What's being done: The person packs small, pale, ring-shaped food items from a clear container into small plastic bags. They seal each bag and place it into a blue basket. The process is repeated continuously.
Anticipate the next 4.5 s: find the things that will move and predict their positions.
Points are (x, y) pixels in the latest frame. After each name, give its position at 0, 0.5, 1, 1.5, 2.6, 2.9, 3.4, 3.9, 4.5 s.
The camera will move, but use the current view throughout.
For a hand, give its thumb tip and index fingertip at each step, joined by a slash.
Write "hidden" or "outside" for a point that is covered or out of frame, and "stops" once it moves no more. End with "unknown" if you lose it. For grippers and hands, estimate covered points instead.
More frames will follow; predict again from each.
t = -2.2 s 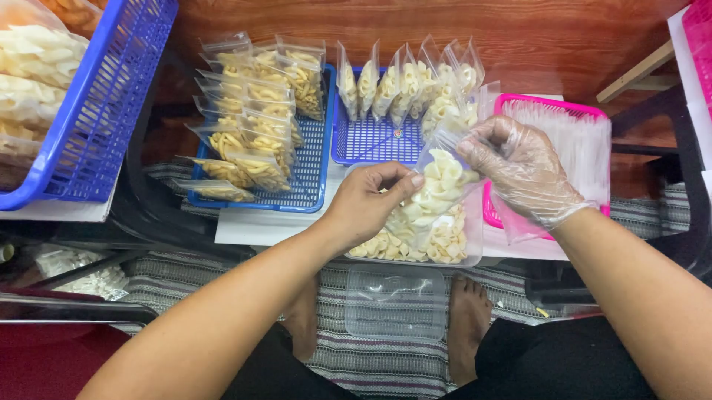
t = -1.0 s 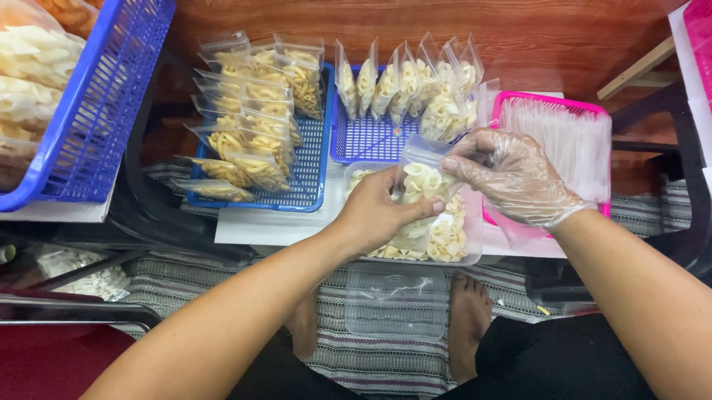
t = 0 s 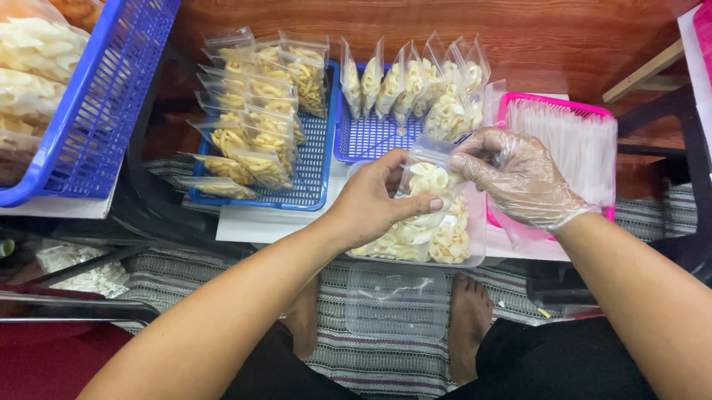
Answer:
filled zip bag of pale rings: (424, 198) (414, 209) (412, 212) (416, 207) (404, 220) (407, 220) (420, 197) (425, 205) (416, 234)
left hand: (435, 205)/(427, 169) (437, 196)/(427, 180) (432, 177)/(424, 182) (419, 170)/(419, 175) (408, 166)/(405, 173) (404, 169)/(404, 178) (424, 190)/(413, 166) (429, 185)/(422, 172) (426, 182)/(419, 185)
right hand: (451, 156)/(454, 155) (435, 178)/(436, 172) (436, 177)/(440, 173) (444, 175)/(451, 175) (435, 183)/(451, 191) (439, 179)/(445, 185) (448, 181)/(447, 165) (441, 183)/(448, 175) (438, 184)/(446, 185)

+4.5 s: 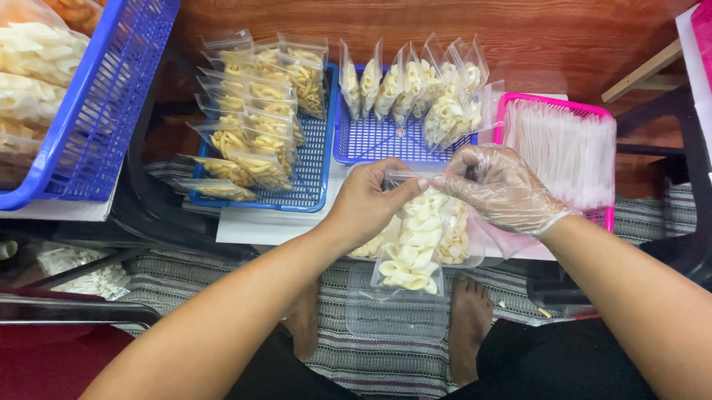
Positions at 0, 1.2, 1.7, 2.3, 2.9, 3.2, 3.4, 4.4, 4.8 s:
filled zip bag of pale rings: (414, 233) (427, 193) (423, 197) (425, 202) (422, 211) (421, 209) (423, 211) (412, 215) (420, 206)
left hand: (423, 182)/(417, 184) (428, 206)/(426, 203) (426, 215)/(417, 198) (446, 218)/(434, 208) (446, 204)/(437, 186) (440, 205)/(433, 191) (447, 204)/(440, 188) (415, 160)/(419, 175) (420, 153)/(423, 166)
right hand: (436, 184)/(444, 184) (451, 156)/(454, 155) (446, 162)/(447, 163) (447, 165)/(447, 166) (444, 168)/(449, 174) (444, 172)/(446, 174) (445, 174)/(446, 175) (440, 179)/(448, 185) (455, 173)/(460, 177)

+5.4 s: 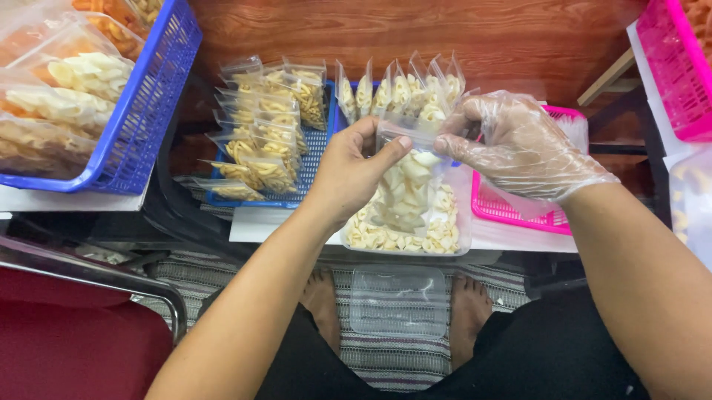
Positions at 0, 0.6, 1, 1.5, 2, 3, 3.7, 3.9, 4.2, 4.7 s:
left hand: (403, 143)/(402, 139) (413, 146)/(412, 140) (408, 134)/(411, 145) (412, 154)/(411, 158) (406, 143)/(412, 154) (414, 143)/(414, 154) (406, 142)/(406, 150) (402, 143)/(401, 152) (400, 137)/(400, 147) (409, 141)/(409, 140)
right hand: (439, 144)/(446, 142) (436, 152)/(447, 159) (434, 149)/(446, 155) (429, 155)/(433, 159) (436, 158)/(445, 162) (430, 158)/(436, 168) (441, 153)/(453, 162) (441, 151)/(449, 163) (445, 153)/(453, 160) (432, 157)/(434, 154)

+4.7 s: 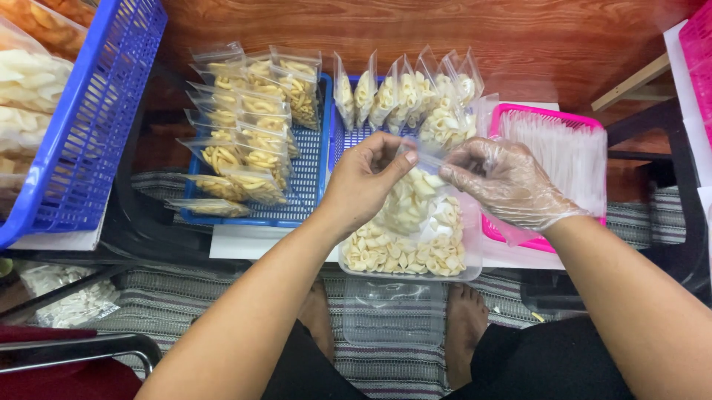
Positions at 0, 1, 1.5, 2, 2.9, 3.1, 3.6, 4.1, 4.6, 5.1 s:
filled zip bag of pale rings: (412, 192) (422, 137) (416, 137) (421, 138) (421, 137) stops
clear zip bag with white sticker: hidden hidden hidden hidden hidden hidden hidden hidden (537, 168) (469, 207)
left hand: (415, 153)/(414, 149) (377, 196)/(377, 189) (377, 197)/(377, 192) (378, 199)/(377, 193) (378, 199)/(376, 192) (376, 197)/(374, 191) (370, 202)/(368, 195) (367, 205)/(364, 196) (376, 205)/(373, 192) (443, 211)/(409, 155)
right hand: (440, 169)/(442, 166) (440, 134)/(448, 131) (422, 142)/(431, 111) (422, 148)/(427, 135) (420, 157)/(437, 124) (442, 140)/(462, 117) (503, 184)/(519, 181) (503, 176)/(515, 171) (545, 165)/(544, 166) (499, 195)/(497, 206)

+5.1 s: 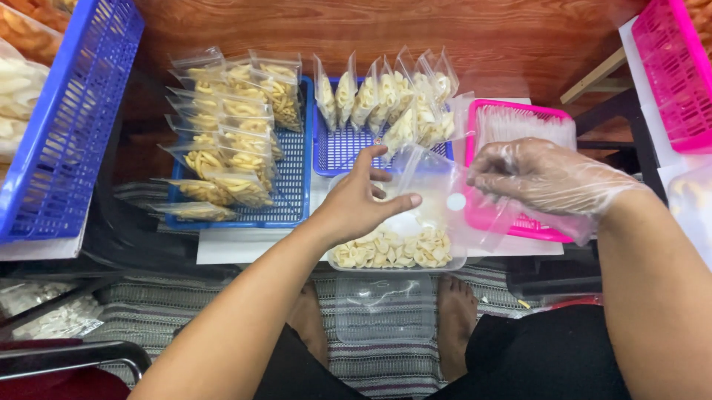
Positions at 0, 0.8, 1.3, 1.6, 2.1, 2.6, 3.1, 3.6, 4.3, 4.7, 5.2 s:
clear zip bag with white sticker: (443, 194) (400, 226) (397, 202) (394, 200) (398, 211) (392, 199) (376, 191) (373, 192) (387, 202) stops
handful of pale ring snacks: hidden hidden hidden hidden hidden hidden hidden hidden (417, 187) (414, 182) (395, 189)
left hand: (418, 198)/(384, 148) (405, 176)/(418, 147) (395, 220)/(410, 180) (398, 218)/(412, 175) (405, 236)/(420, 190) (400, 226)/(402, 183) (377, 206)/(385, 169) (377, 209)/(386, 170) (388, 223)/(397, 184) (390, 226)/(398, 194) (392, 223)/(403, 191)
right hand: (469, 180)/(469, 192) (407, 191)/(410, 177) (410, 186)/(404, 180) (411, 194)/(404, 191) (427, 228)/(390, 222) (415, 208)/(393, 198) (440, 254)/(400, 229) (417, 250)/(398, 233) (428, 200)/(409, 180) (406, 195)/(393, 173) (415, 187)/(392, 174)

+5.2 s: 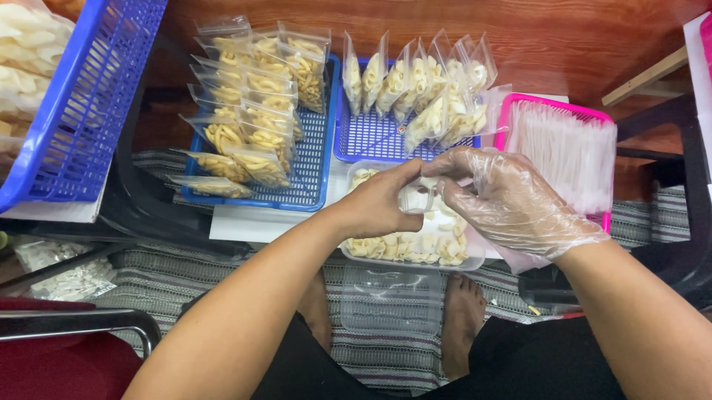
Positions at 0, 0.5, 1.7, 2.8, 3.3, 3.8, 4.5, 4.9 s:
clear zip bag with white sticker: (418, 200) (417, 195) (398, 180) (404, 189) (414, 201) (415, 204) (418, 204) (419, 197)
handful of pale ring snacks: (426, 187) hidden (395, 180) (397, 190) hidden hidden hidden hidden
handful of pale ring snacks: hidden hidden hidden (444, 196) (444, 190) (451, 198) (438, 191) (419, 196)
left hand: (417, 221)/(432, 188) (419, 218)/(434, 178) (407, 201)/(421, 153) (410, 209)/(424, 164) (415, 224)/(423, 193) (423, 225)/(444, 176) (426, 230)/(446, 173) (424, 223)/(442, 180)
right hand: (448, 186)/(424, 170) (443, 180)/(425, 161) (423, 224)/(413, 196) (437, 213)/(431, 193) (438, 197)/(425, 174) (432, 213)/(413, 191) (447, 194)/(417, 174) (458, 195)/(426, 173)

